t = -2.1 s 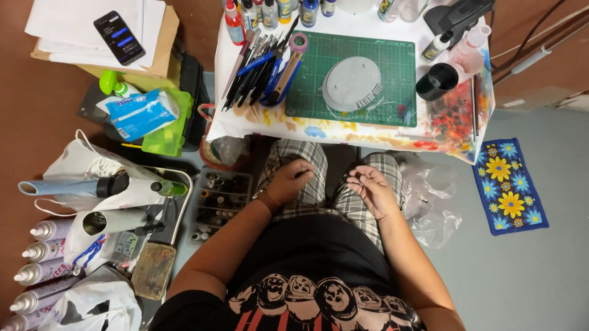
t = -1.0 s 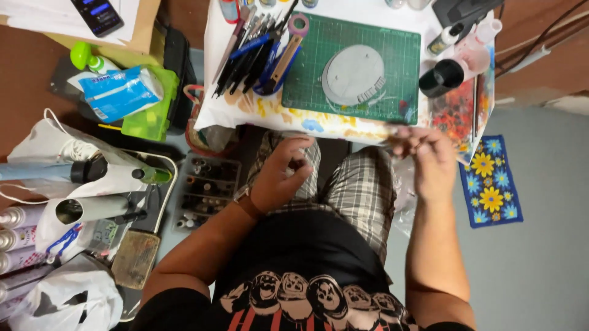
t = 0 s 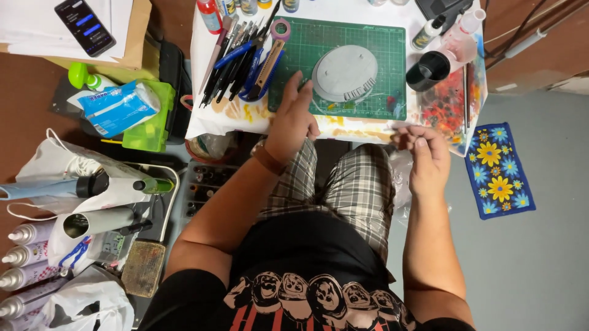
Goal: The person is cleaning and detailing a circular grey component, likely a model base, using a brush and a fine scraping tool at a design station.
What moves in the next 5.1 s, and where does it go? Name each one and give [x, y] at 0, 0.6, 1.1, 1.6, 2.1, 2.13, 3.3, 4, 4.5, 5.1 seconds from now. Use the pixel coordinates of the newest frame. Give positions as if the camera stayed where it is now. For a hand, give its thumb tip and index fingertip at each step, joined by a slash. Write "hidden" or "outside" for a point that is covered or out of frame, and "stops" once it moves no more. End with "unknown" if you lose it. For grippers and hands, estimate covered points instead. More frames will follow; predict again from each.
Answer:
grey oval Spider-Man model base: [345, 74] [344, 73] [342, 63] [342, 61] [340, 61] [340, 60] [343, 60] [397, 79] [399, 111] [400, 118]
left hand: [305, 91]/[298, 77] [296, 93]/[301, 79] [290, 74]/[295, 63] [287, 65]/[293, 53] [283, 58]/[288, 49] [283, 58]/[288, 50] [283, 58]/[288, 50] [343, 74]/[352, 71] [365, 100]/[367, 103] [352, 112]/[361, 110]
right hand: [421, 136]/[413, 126] [397, 54]/[390, 51] [400, 52]/[392, 50] [404, 48]/[390, 46] [400, 56]/[393, 50] [400, 59]/[395, 51] [383, 62]/[395, 53] [436, 91]/[445, 80] [438, 115]/[448, 106] [449, 131]/[460, 124]

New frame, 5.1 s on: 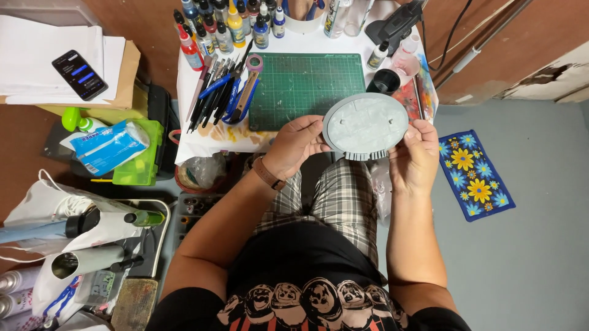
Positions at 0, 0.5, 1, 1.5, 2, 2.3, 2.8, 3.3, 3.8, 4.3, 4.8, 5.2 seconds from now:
grey oval Spider-Man model base: [365, 125] [367, 129] [366, 130] [367, 131] [371, 132] [380, 143] [386, 156] [374, 146] [345, 123] [303, 99] [307, 100] [310, 102]
left hand: [323, 122]/[330, 121] [319, 123]/[328, 119] [314, 122]/[326, 121] [315, 122]/[326, 121] [324, 130]/[331, 120] [339, 147]/[344, 132] [347, 163]/[357, 159] [335, 151]/[348, 126] [302, 115]/[319, 111] [254, 97]/[278, 92] [258, 98]/[282, 94] [260, 99]/[288, 100]
right hand: [408, 133]/[417, 126] [409, 135]/[417, 127] [411, 144]/[419, 132] [410, 146]/[418, 135] [408, 141]/[416, 131] [409, 139]/[416, 130] [408, 144]/[416, 132] [403, 140]/[408, 132] [386, 132]/[389, 121] [350, 101]/[345, 91] [353, 102]/[346, 87] [356, 105]/[349, 90]

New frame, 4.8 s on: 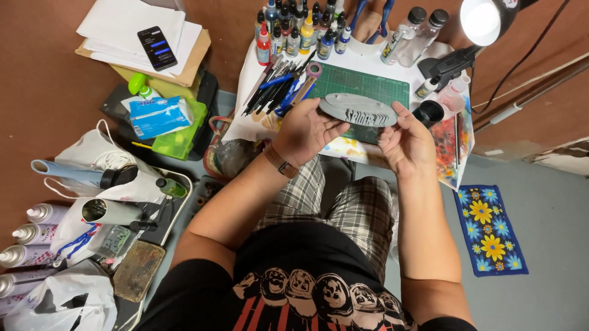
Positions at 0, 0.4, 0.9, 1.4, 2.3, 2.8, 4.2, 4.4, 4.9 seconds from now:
grey oval Spider-Man model base: [358, 109] [360, 112] [359, 113] [355, 116] [352, 120] [333, 125] [215, 151] [211, 151] [225, 147]
left hand: [318, 96]/[338, 99] [320, 98]/[342, 105] [319, 100]/[342, 107] [317, 101]/[341, 110] [316, 96]/[346, 104] [300, 108]/[338, 105] [170, 152]/[213, 127] [168, 153]/[209, 127] [185, 145]/[225, 120]
right hand: [399, 121]/[394, 107] [401, 125]/[396, 110] [400, 125]/[396, 110] [397, 131]/[395, 115] [392, 139]/[392, 121] [372, 143]/[375, 130] [325, 83]/[324, 79] [329, 84]/[328, 80] [334, 106]/[333, 100]

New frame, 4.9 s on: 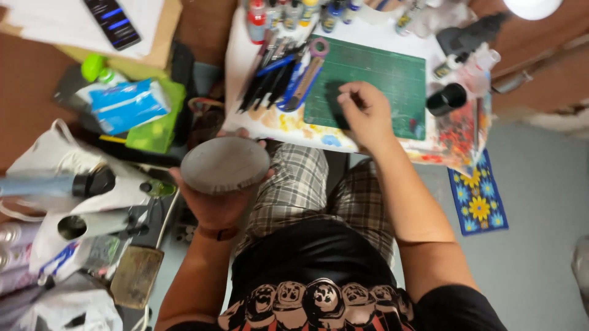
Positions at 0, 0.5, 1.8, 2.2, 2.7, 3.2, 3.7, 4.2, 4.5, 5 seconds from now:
grey oval Spider-Man model base: [225, 165] [251, 162] [269, 166] [267, 168] [290, 166] [353, 137] [338, 131] [349, 137] [363, 147] [366, 151]
long thin wooden stick with grey ends: [475, 124] [475, 124] [475, 124] [484, 115] [489, 170] [539, 195] [517, 172] [537, 194] [522, 250] [521, 242]
left hand: [175, 169]/[220, 130] [197, 155]/[246, 126] [214, 159]/[273, 135] [214, 160]/[272, 138] [252, 146]/[295, 131] [304, 125]/[359, 111] [289, 126]/[339, 105] [303, 128]/[353, 110] [318, 133]/[362, 121] [325, 134]/[365, 124]
right hand: [344, 97]/[343, 90] [442, 142]/[444, 135] [475, 120]/[471, 121] [472, 126]/[474, 130] [476, 198]/[476, 197] [520, 199]/[533, 190] [544, 171]/[532, 178] [500, 173]/[497, 170] [470, 215]/[464, 205] [472, 211]/[465, 203]

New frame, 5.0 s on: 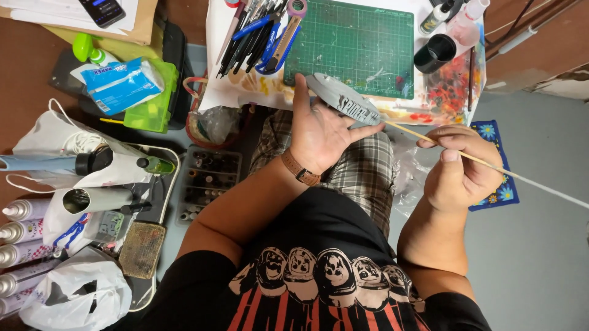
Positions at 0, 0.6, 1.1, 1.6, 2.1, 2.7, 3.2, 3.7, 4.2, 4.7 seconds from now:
grey oval Spider-Man model base: [343, 99] [343, 99] [343, 98] [342, 98] [341, 98] [341, 98] [340, 99] [344, 95] [346, 78] [342, 75]
long thin wooden stick with grey ends: [488, 165] [486, 170] [486, 170] [483, 172] [481, 173] [478, 176] [482, 178] [456, 186] [459, 156] [488, 165]
left hand: [296, 79]/[344, 74] [295, 78]/[341, 76] [296, 78]/[344, 76] [298, 78]/[342, 75] [297, 78]/[341, 74] [297, 78]/[342, 74] [297, 79]/[338, 74] [294, 76]/[355, 72] [291, 63]/[329, 81] [284, 59]/[320, 76]
right hand: [447, 148]/[442, 142] [435, 146]/[428, 144] [428, 144]/[423, 143] [427, 144]/[421, 141] [423, 145]/[419, 143] [420, 145]/[416, 143] [428, 146]/[422, 145] [433, 155]/[431, 144] [461, 145]/[453, 112] [499, 127]/[493, 101]

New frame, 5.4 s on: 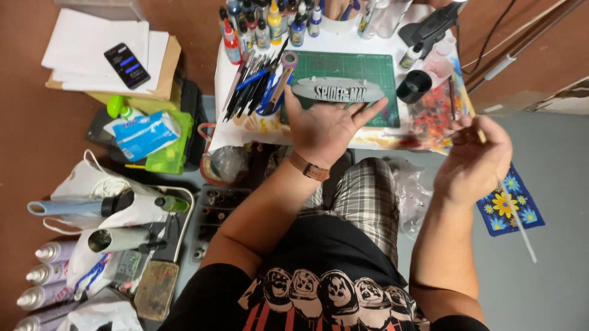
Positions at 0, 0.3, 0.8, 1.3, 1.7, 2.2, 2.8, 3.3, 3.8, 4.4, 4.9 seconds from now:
grey oval Spider-Man model base: [337, 90] [369, 61] [357, 63] stops
long thin wooden stick with grey ends: [502, 184] [458, 191] [435, 187] stops
left hand: [279, 84]/[322, 99] [297, 64]/[388, 43] [288, 80]/[375, 86] [286, 79]/[379, 55] [288, 81]/[379, 70] [288, 80]/[374, 78] [289, 80]/[375, 93] [287, 74]/[375, 64] [292, 78]/[375, 103] [290, 78]/[378, 86] [292, 77]/[371, 103]
right hand: [500, 145]/[481, 124] [438, 158]/[445, 150] [412, 149]/[410, 140] [408, 146]/[407, 137] [410, 146]/[408, 138] [409, 143]/[408, 136] [411, 143]/[408, 137] [409, 138]/[407, 131] stops

